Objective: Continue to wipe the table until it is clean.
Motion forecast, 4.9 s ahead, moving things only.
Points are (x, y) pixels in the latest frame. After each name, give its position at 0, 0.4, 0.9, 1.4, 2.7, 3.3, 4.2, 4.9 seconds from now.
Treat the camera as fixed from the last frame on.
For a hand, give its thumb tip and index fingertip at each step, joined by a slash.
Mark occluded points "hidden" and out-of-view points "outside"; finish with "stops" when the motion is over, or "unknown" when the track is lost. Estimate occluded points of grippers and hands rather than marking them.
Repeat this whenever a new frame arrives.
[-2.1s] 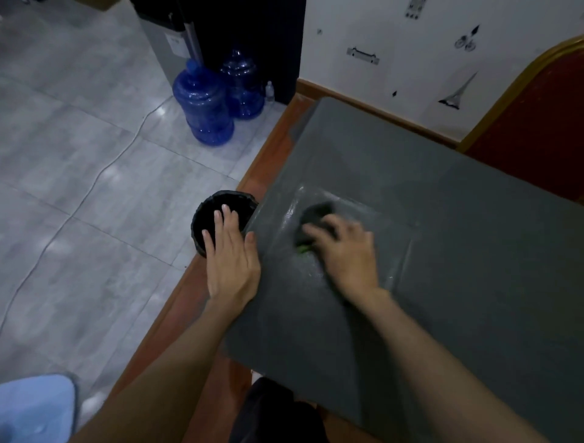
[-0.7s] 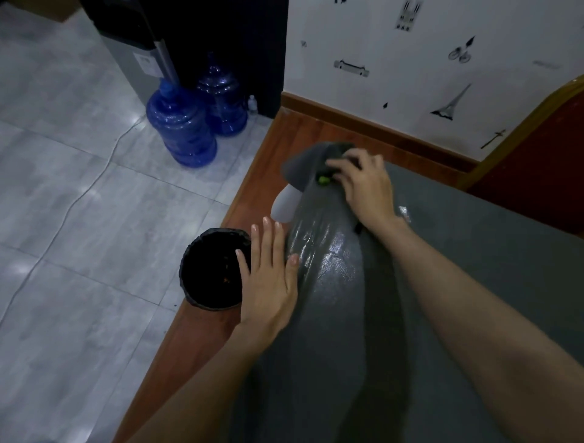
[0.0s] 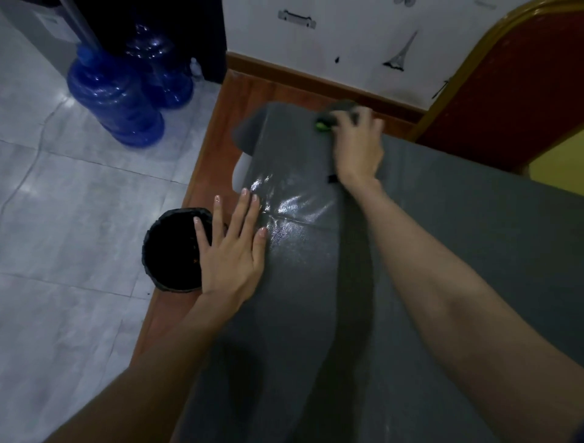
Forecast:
dark grey and green cleaning cloth: (341, 123) (286, 145) (352, 187) (449, 253) (369, 420) (427, 399) outside (425, 176)
left hand: (260, 230)/(251, 197) (257, 229)/(247, 196) (266, 234)/(261, 201) (269, 250)/(262, 220) (294, 386)/(281, 353) (341, 353)/(334, 326) (377, 264)/(377, 244) (389, 193)/(376, 166)
right hand: (341, 130)/(338, 115) (278, 161)/(272, 142) (358, 196)/(362, 177) (445, 264)/(455, 249) (363, 440)/(359, 421) (422, 415)/(421, 390) outside (421, 192)/(419, 176)

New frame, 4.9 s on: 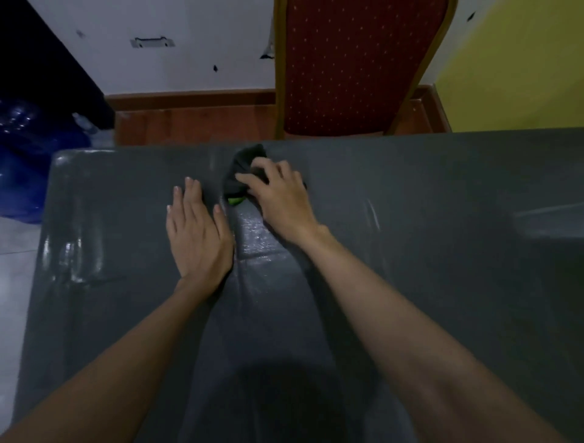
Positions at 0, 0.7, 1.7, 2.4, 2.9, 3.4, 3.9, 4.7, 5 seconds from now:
dark grey and green cleaning cloth: (251, 175) (409, 152) (325, 256) (478, 359) outside (419, 372) (529, 280) (448, 175) (520, 167)
left hand: (212, 208)/(191, 183) (218, 207)/(195, 185) (274, 293)/(262, 268) (316, 345)/(307, 315) (314, 406)/(298, 371) (377, 342)/(360, 308) (380, 300)/(365, 279) (387, 177)/(371, 162) (387, 180)/(369, 165)
right hand: (253, 193)/(244, 177) (413, 156)/(414, 141) (316, 277)/(319, 259) (472, 381)/(477, 356) outside (423, 391)/(415, 374) (524, 292)/(528, 279) (454, 191)/(456, 175) (518, 176)/(530, 167)

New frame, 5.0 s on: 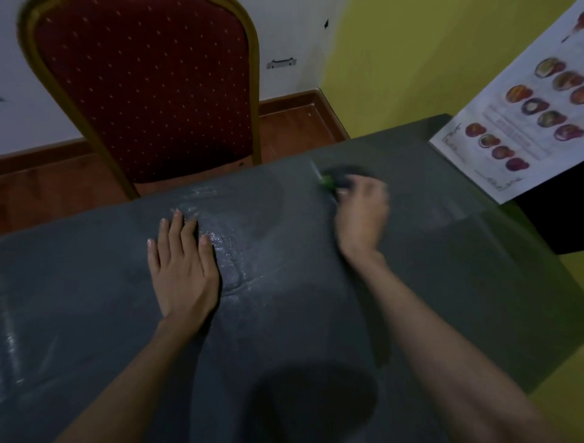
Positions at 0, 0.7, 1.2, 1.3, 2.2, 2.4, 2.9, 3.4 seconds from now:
dark grey and green cleaning cloth: (347, 183) (276, 180) (378, 180) (361, 191) (560, 280) (434, 390) (581, 323) outside
left hand: (199, 237)/(188, 219) (228, 244)/(222, 222) (306, 255)/(297, 237) (356, 262)/(346, 242) (395, 333)/(369, 302) (393, 332)/(368, 302) (390, 333)/(363, 305) outside
right hand: (347, 193)/(356, 180) (281, 191)/(282, 176) (381, 190)/(385, 177) (363, 204)/(365, 192) (558, 289)/(564, 286) (441, 409)/(436, 390) (582, 322)/outside outside

